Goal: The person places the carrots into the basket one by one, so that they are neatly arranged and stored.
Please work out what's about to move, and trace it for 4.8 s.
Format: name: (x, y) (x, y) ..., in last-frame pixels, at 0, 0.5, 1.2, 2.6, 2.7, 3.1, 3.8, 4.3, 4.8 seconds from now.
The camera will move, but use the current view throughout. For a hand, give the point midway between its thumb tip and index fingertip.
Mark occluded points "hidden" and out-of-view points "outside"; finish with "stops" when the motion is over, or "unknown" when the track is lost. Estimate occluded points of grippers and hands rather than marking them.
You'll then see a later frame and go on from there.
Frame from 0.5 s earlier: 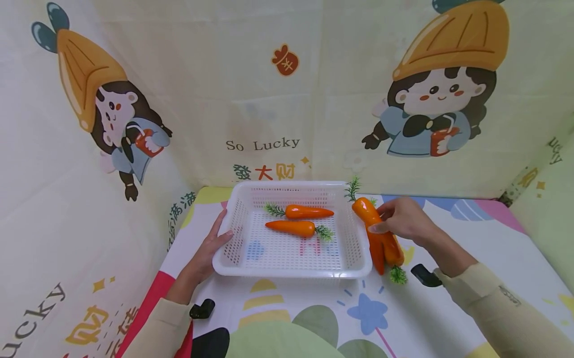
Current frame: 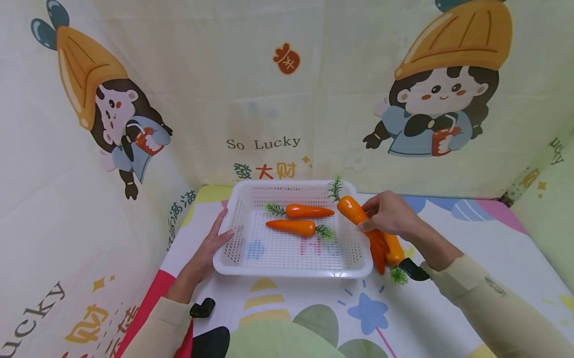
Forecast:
orange toy carrot: (361, 219) (342, 219) (314, 221) (298, 231) (298, 232) stops
right hand: (359, 221) (339, 221) (311, 224) (294, 235) (295, 235) (295, 236) (297, 240) stops

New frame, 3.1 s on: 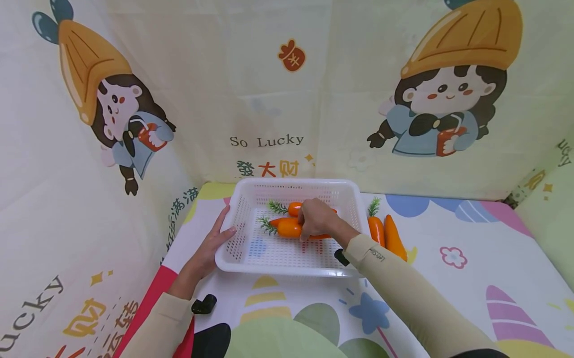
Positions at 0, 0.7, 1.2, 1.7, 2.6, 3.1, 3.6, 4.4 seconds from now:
right hand: (298, 234) (299, 238) (302, 239) (302, 237) (299, 236) (301, 238) (314, 223) (371, 215)

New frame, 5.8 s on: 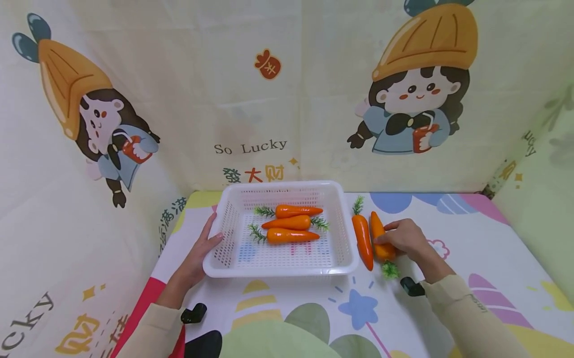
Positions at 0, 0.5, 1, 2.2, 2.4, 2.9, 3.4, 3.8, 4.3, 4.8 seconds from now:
light orange toy carrot: (380, 237) (382, 226) (369, 216) (319, 214) (313, 215) (302, 220) (296, 228) (294, 232) (295, 237) (294, 241)
right hand: (383, 239) (382, 227) (369, 217) (320, 215) (314, 217) (302, 221) (297, 230) (296, 236) (294, 241) (295, 244)

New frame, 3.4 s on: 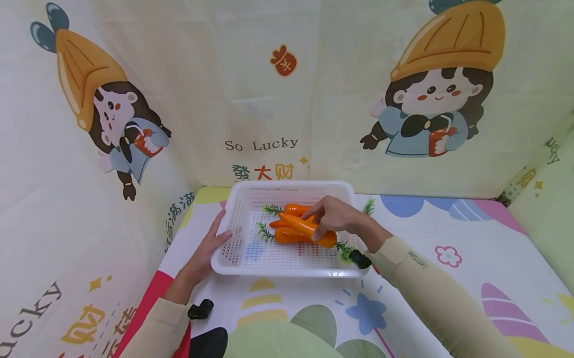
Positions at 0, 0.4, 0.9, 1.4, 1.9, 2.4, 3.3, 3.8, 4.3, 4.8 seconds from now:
light orange toy carrot: (309, 230) (306, 234) (307, 239) (307, 242) (307, 243) (307, 244) (306, 247) stops
right hand: (307, 231) (305, 236) (303, 242) (304, 245) (305, 245) (306, 246) (308, 250) stops

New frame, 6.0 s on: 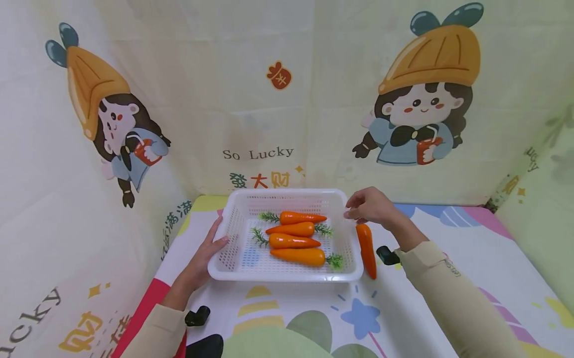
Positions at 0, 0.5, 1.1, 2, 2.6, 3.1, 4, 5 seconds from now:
dark orange toy carrot: (367, 249) (367, 249) (366, 248) (367, 247) (370, 240) (371, 235) (364, 226) (348, 219)
right hand: (345, 214) (369, 232) (367, 248) (367, 248) (372, 236) (373, 231) (365, 222) (344, 216)

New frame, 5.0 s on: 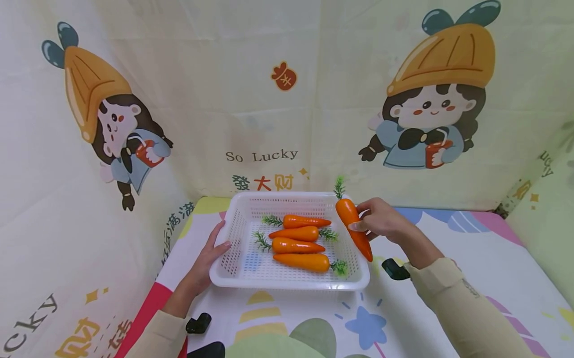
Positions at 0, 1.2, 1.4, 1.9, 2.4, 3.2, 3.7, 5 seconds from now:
dark orange toy carrot: (355, 228) (323, 237) (319, 241) (310, 249) (304, 256) (305, 261) (307, 264) (307, 272)
right hand: (350, 221) (313, 236) (309, 240) (301, 251) (298, 260) (298, 266) (298, 268) (300, 276)

